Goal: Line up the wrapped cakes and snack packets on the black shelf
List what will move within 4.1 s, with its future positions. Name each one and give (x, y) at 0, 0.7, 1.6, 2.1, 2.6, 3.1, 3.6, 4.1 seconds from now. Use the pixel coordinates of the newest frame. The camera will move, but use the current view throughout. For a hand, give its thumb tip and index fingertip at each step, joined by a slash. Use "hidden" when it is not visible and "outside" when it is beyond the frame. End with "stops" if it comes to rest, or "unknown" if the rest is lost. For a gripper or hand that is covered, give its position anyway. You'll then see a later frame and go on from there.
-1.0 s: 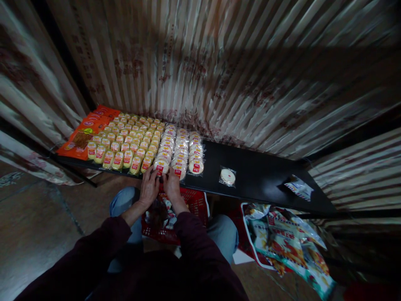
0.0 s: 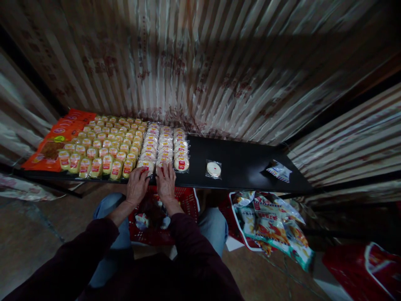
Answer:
round white wrapped cake with red label: (214, 170) (214, 170) (214, 170) (214, 170) (214, 170) (214, 170) (204, 180) (203, 183)
left hand: (148, 178)/(150, 172) (150, 177)/(152, 172) (150, 181)/(153, 176) (153, 193)/(160, 189) (188, 199)/(196, 200) (209, 187)/(213, 177) (197, 200)/(204, 189) (195, 196)/(201, 187)
right hand: (158, 178)/(157, 167) (160, 175)/(157, 165) (160, 179)/(158, 169) (167, 207)/(161, 198) (193, 204)/(189, 204) (216, 184)/(219, 175) (207, 195)/(207, 189) unknown

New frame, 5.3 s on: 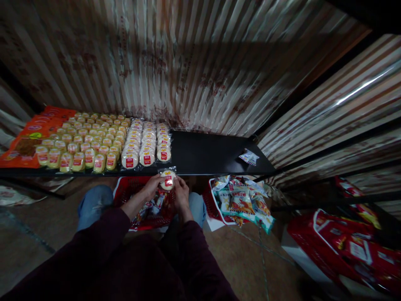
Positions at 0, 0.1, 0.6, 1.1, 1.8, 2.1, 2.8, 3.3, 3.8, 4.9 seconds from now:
round white wrapped cake with red label: (167, 180) (168, 179) (169, 176) (168, 176) (168, 172) (167, 169) (167, 166) (166, 163) (167, 160) (165, 158)
left hand: (168, 178)/(168, 177) (167, 178)/(167, 176) (165, 179)/(164, 176) (164, 179)/(162, 177) (162, 175)/(162, 174) (160, 172)/(160, 171) (158, 174)/(160, 168) (157, 171)/(161, 165) (158, 170)/(161, 161) (161, 174)/(165, 164)
right hand: (175, 178)/(175, 176) (175, 179)/(175, 177) (175, 178)/(176, 176) (173, 178)/(174, 175) (172, 173)/(174, 170) (171, 171)/(173, 168) (172, 169)/(173, 165) (171, 167)/(172, 162) (170, 163)/(171, 159) (170, 161)/(172, 158)

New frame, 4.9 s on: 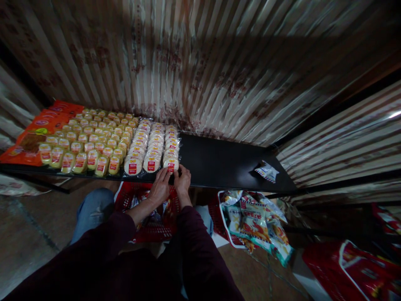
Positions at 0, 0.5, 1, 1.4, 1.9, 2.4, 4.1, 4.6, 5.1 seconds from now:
left hand: (165, 184)/(171, 173) (167, 184)/(172, 173) (169, 179)/(175, 171) (170, 177)/(177, 170) (170, 176)/(176, 169) (169, 176)/(176, 167) (173, 171)/(175, 160) stops
right hand: (177, 170)/(179, 166) (177, 170)/(179, 162) (178, 169)/(178, 163) (186, 150)/(184, 148) (182, 145)/(180, 143) (180, 143)/(180, 140) unknown

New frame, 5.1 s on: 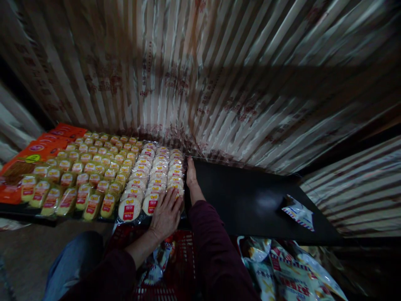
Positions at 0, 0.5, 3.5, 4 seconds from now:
left hand: (180, 212)/(182, 197) (180, 218)/(181, 201) (134, 275)/(136, 277) (139, 285)/(147, 273)
right hand: (190, 159)/(186, 156) (190, 171)/(187, 167) (148, 285)/(144, 277) (153, 283)/(147, 276)

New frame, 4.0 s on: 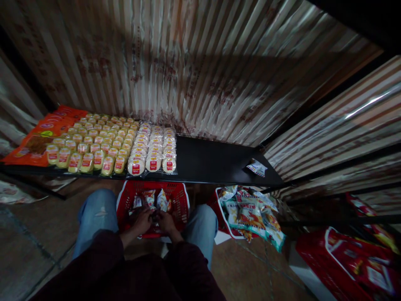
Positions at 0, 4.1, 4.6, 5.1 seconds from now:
small snack packet with striped edges: (163, 201) (173, 201) (174, 201) (182, 211)
right hand: (158, 219)/(154, 217) (176, 207)/(175, 201) (176, 202)/(174, 201) (187, 199)/(185, 201)

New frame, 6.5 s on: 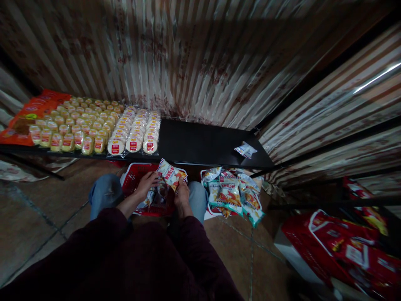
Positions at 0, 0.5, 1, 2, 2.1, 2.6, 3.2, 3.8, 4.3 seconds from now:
small snack packet with striped edges: (172, 175) (169, 177) (164, 181) (167, 178) (168, 178) (172, 171) (163, 177) (167, 174) (174, 167)
left hand: (158, 171)/(158, 173) (158, 165)/(156, 168) (158, 164)/(157, 167) (162, 173)/(161, 174) (163, 173)/(161, 174) (169, 177)/(168, 173) (164, 176)/(163, 173) (167, 174)/(167, 169) (165, 164)/(170, 162)
right hand: (181, 176)/(175, 177) (175, 184)/(172, 183) (177, 180)/(174, 179) (172, 178)/(171, 174) (171, 179)/(172, 174) (173, 178)/(175, 171) (174, 179)/(174, 175) (178, 177)/(179, 171) (176, 172)/(178, 164)

